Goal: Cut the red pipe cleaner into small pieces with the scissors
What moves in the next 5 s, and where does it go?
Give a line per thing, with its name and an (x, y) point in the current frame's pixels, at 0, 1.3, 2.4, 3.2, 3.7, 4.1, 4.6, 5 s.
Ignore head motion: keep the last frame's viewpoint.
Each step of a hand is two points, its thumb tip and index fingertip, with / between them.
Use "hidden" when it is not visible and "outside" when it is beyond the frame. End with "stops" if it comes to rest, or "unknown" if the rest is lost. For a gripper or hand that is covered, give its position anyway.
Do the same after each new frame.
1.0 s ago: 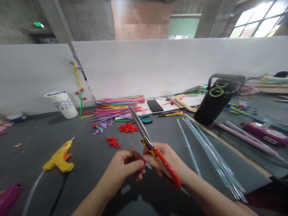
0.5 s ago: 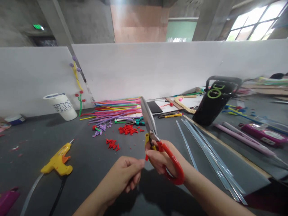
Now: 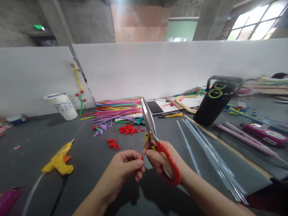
scissors with red and yellow handles: (155, 141) (151, 147) (148, 158) (147, 157) (147, 157) (146, 157) (147, 155) (155, 138)
small red pipe cleaner piece: (143, 158) (143, 161) (124, 145) (123, 144) (123, 144) (123, 143) (124, 144) (106, 140)
left hand: (144, 161)/(143, 164) (144, 163)/(143, 163) (128, 149)/(127, 148) (126, 148)/(126, 150) (125, 148)/(126, 148) (125, 148)/(125, 149) (126, 147)/(125, 148) (106, 140)/(106, 143)
right hand: (146, 154)/(144, 156) (145, 159)/(147, 159) (143, 172)/(152, 164) (144, 168)/(152, 164) (145, 165)/(152, 161) (144, 165)/(152, 162) (144, 162)/(153, 163) (148, 140)/(158, 147)

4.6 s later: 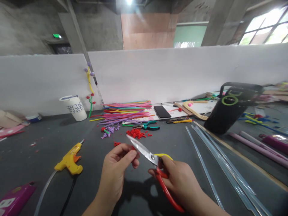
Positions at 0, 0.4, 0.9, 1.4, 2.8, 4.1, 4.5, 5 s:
scissors with red and yellow handles: (155, 161) (164, 143) (159, 140) (164, 134) (155, 154) (155, 157) (152, 161) (152, 163)
small red pipe cleaner piece: (134, 148) (115, 142) hidden hidden hidden hidden hidden hidden
small red pipe cleaner piece: hidden hidden hidden (135, 143) (149, 164) (135, 152) (131, 147) (128, 146)
left hand: (136, 151)/(135, 152) (114, 143)/(115, 146) (114, 141)/(115, 146) (135, 143)/(138, 145) (152, 167)/(146, 157) (138, 156)/(135, 154) (134, 153)/(133, 152) (130, 152)/(130, 149)
right hand: (153, 168)/(161, 170) (158, 145)/(167, 154) (153, 142)/(160, 150) (163, 137)/(166, 138) (152, 166)/(152, 167) (157, 171)/(154, 163) (150, 176)/(155, 166) (152, 175)/(156, 167)

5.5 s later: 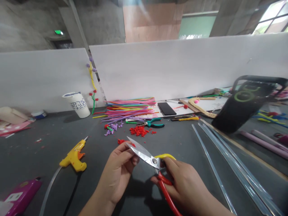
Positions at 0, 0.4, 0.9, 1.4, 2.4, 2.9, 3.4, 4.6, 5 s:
scissors with red and yellow handles: (157, 164) (156, 165) (155, 165) (156, 165) (164, 153) (160, 154) (162, 153) (160, 164) (160, 164)
small red pipe cleaner piece: (132, 145) (131, 145) (131, 145) (131, 145) (155, 166) (156, 166) (152, 161) (137, 147) (136, 146)
left hand: (136, 151)/(135, 147) (134, 150)/(133, 148) (134, 151)/(133, 146) (134, 150)/(134, 145) (156, 173)/(157, 171) (158, 169)/(158, 170) (155, 165)/(153, 165) (140, 151)/(140, 151) (139, 152)/(140, 151)
right hand: (153, 179)/(162, 173) (152, 179)/(161, 172) (152, 178)/(161, 173) (152, 179)/(161, 176) (157, 164)/(157, 166) (161, 168)/(162, 168) (159, 165)/(163, 165) (159, 175)/(164, 169) (158, 176)/(166, 171)

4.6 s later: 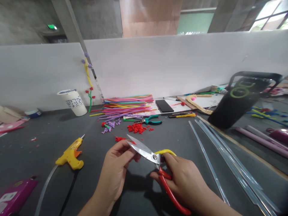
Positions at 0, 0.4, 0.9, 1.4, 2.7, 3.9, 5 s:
scissors with red and yellow handles: (157, 160) (157, 160) (157, 160) (167, 148) (160, 155) (157, 160) (156, 160)
small red pipe cleaner piece: (133, 143) (133, 143) (133, 142) (152, 159) (138, 146) (133, 144) (133, 143)
left hand: (136, 148)/(137, 147) (136, 148)/(136, 148) (136, 149)/(136, 146) (154, 163)/(153, 165) (140, 149)/(139, 151) (135, 149)/(136, 149) (135, 148)/(135, 146)
right hand: (155, 171)/(161, 165) (155, 171)/(163, 166) (155, 171)/(164, 169) (157, 157)/(158, 162) (154, 170)/(162, 162) (155, 171)/(163, 168) (153, 170)/(164, 170)

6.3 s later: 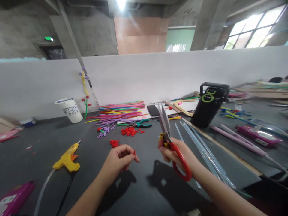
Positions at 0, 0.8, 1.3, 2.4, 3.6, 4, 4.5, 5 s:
scissors with red and yellow handles: (168, 140) (158, 160) (145, 146) (149, 155) (147, 160) (147, 160) (151, 157) (147, 146)
small red pipe cleaner piece: (135, 153) (136, 154) (140, 158) (131, 149) (127, 147) (126, 147) (130, 148) (140, 158)
left hand: (135, 154)/(134, 156) (136, 156)/(135, 157) (139, 157)/(138, 164) (133, 153)/(132, 151) (132, 153)/(130, 148) (131, 153)/(130, 149) (131, 151)/(130, 148) (140, 161)/(139, 159)
right hand: (159, 149)/(161, 151) (159, 171)/(151, 167) (142, 155)/(144, 156) (149, 165)/(150, 159) (147, 168)/(152, 168) (148, 168)/(152, 168) (148, 161)/(154, 167) (140, 156)/(141, 158)

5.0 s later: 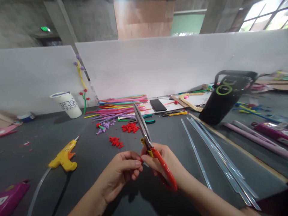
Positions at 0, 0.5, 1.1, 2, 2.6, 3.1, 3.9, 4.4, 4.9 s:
scissors with red and yellow handles: (150, 146) (148, 149) (148, 156) (147, 157) (149, 155) (150, 154) (148, 150) (147, 149) (152, 158)
small red pipe cleaner piece: (142, 160) (134, 152) (126, 145) (126, 146) (125, 144) (127, 146) (144, 161) (142, 160) (129, 145)
left hand: (142, 163)/(141, 161) (136, 154)/(134, 154) (129, 151)/(129, 147) (129, 150)/(128, 148) (128, 149)/(128, 147) (128, 149)/(128, 147) (146, 164)/(146, 166) (144, 165)/(145, 165) (132, 149)/(133, 150)
right hand: (142, 158)/(144, 160) (145, 159)/(148, 156) (146, 167)/(152, 162) (146, 165)/(154, 165) (148, 164)/(155, 160) (148, 161)/(157, 164) (149, 163)/(150, 163) (147, 160)/(148, 160) (151, 171)/(156, 165)

